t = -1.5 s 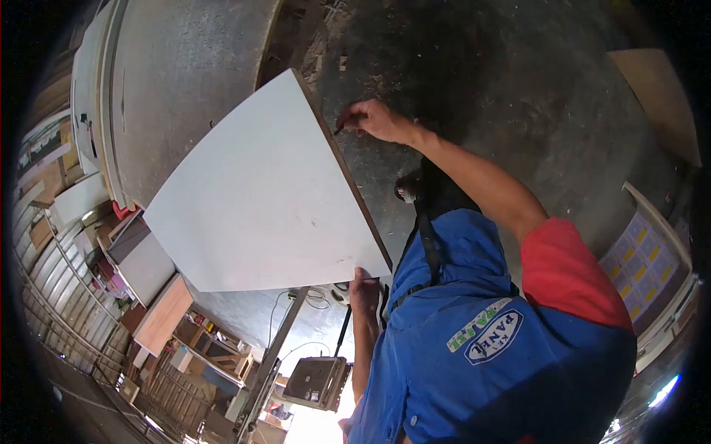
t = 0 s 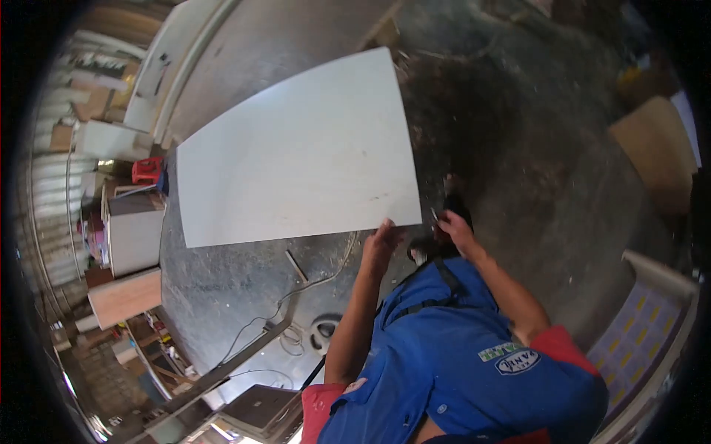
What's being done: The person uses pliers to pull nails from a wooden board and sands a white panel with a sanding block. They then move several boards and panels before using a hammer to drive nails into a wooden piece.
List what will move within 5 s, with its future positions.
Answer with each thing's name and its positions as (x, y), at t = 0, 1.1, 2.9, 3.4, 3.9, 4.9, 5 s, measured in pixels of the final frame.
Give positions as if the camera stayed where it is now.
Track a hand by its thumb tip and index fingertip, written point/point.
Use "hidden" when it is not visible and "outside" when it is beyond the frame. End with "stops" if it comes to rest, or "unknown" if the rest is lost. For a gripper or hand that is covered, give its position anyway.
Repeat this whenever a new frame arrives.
white laminated panel with reddish plywood back: (306, 161) (283, 133) (142, 217) (179, 186) (212, 162) (129, 143) (133, 130)
pale wood-grain panel: hidden hidden (199, 244) (199, 244) (199, 244) (122, 141) (123, 124)
small thin stick-like tool: (434, 215) (428, 91) hidden hidden hidden hidden hidden
left hand: (384, 219)/(395, 217) (339, 203)/(339, 198) (133, 280)/(129, 276) unknown
right hand: (439, 215)/(435, 217) (407, 89)/(405, 104) (153, 256)/(152, 250) unknown

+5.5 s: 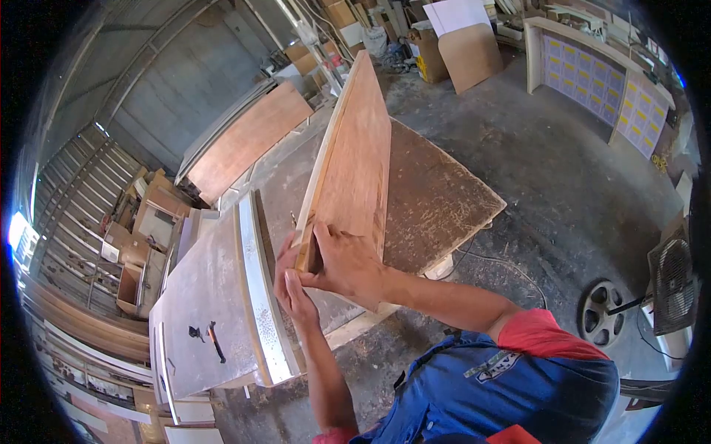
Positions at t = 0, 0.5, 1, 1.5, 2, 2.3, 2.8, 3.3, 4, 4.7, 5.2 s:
white laminated panel with reddish plywood back: (355, 178) (370, 176) (379, 173) (343, 187) (384, 223) (413, 227) (411, 214) (415, 203) stops
pale wood-grain panel: (319, 172) (347, 184) (363, 173) (284, 175) (318, 198) (335, 210) (362, 221) stops
claw hammer with orange and black handle: (216, 342) (216, 342) (216, 342) (216, 342) (216, 342) (216, 342) (216, 342) (216, 342) (216, 342) (208, 338) (195, 346)
T-shaped wooden saw fence with white face: (261, 289) (261, 289) (261, 289) (261, 289) (261, 289) (261, 289) (261, 289) (261, 289) (264, 301) (217, 314) (240, 309)
left hand: (290, 267)/(296, 243) (340, 283)/(333, 264) (374, 271)/(358, 255) (336, 226)/(316, 222) (363, 298)/(361, 300) (414, 326)/(419, 329) (373, 392)/(371, 386) (275, 415)/(273, 412) (264, 388)/(261, 377) (211, 353)/(208, 345) (191, 365)/(195, 363)
right hand: (296, 273)/(323, 225) (334, 274)/(359, 227) (351, 280)/(379, 218) (420, 254)/(424, 262) (484, 234)/(482, 250) (500, 223)/(509, 225) (384, 325)/(379, 315) (326, 353)/(335, 345) (303, 339)/(314, 345) (186, 380)/(179, 370) (200, 386)/(205, 380)

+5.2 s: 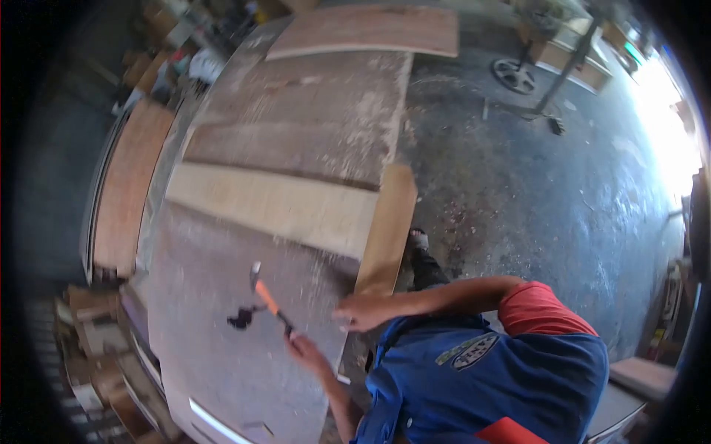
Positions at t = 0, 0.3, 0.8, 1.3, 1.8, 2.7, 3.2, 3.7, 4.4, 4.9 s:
claw hammer with orange and black handle: (269, 300) (350, 240) (303, 204) (304, 210) (340, 236) (195, 208) (191, 194) (286, 278) (385, 185) (389, 265)
T-shaped wooden saw fence with white face: (283, 209) (283, 209) (283, 209) (283, 209) (283, 209) (283, 209) (283, 209) (283, 209) (279, 205) (262, 273)
black tape measure: (240, 320) (240, 320) (240, 320) (240, 320) (231, 321) (235, 357) stops
left hand: (294, 332)/(292, 326) (362, 297)/(343, 284) (344, 291)/(335, 285) (347, 303)/(334, 299) (235, 317)/(222, 316) (239, 319)/(228, 318) (240, 318)/(229, 318) (244, 321)/(233, 319) (358, 294)/(359, 289) (324, 390)/(324, 386)
right hand: (345, 328)/(338, 315) (345, 274)/(349, 275) (325, 215)/(320, 201) (326, 215)/(319, 205) (358, 257)/(363, 254) (204, 216)/(210, 210) (199, 197)/(203, 191) (300, 299)/(310, 294) (405, 200)/(410, 197) (392, 289)/(397, 289)

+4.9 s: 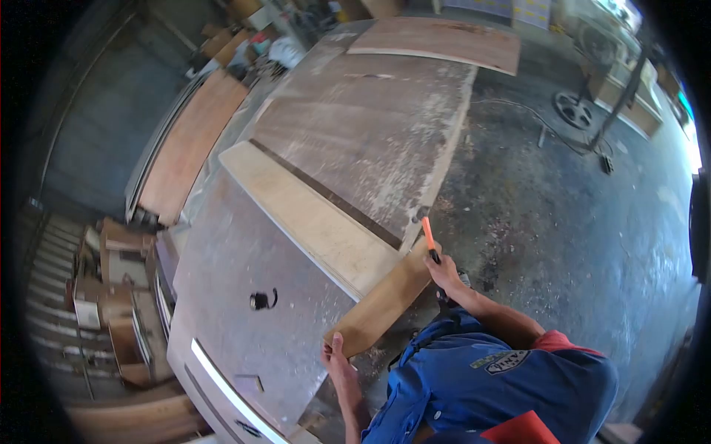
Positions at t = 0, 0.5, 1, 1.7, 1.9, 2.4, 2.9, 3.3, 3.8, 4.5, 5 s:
white laminated panel with reddish plywood back: (439, 41) (439, 41) (439, 41) (439, 41) (439, 41) (439, 41) (439, 41) (439, 41) (446, 48) (440, 9) (434, 47)
claw hammer with orange and black handle: (428, 234) (446, 240) (467, 246) (299, 352) (307, 351) stops
T-shaped wooden saw fence with white face: (311, 222) (309, 255) (324, 244) (333, 242) (329, 232) (324, 212) (311, 141) stops
left hand: (336, 333)/(338, 330) (402, 348)/(395, 320) (377, 333)/(370, 317) (312, 331)/(294, 333) (361, 279)/(337, 273) (371, 252)/(349, 254) unknown
right hand: (426, 255)/(431, 258) (430, 289)/(429, 298) (464, 275)/(468, 277) (433, 277)/(428, 290) (410, 274)/(408, 285) (521, 179)/(513, 184) unknown

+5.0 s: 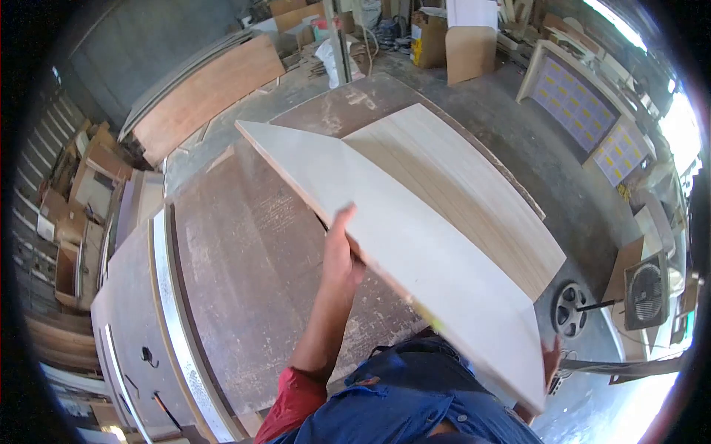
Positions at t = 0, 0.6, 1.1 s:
white laminated panel with reddish plywood back: (417, 250) (341, 265) (320, 286)
left hand: (349, 200)/(365, 196) (307, 331)/(318, 317) (294, 366)/(300, 351)
right hand: (561, 333)/(549, 327) (525, 310)/(513, 305) (442, 189)/(439, 182)

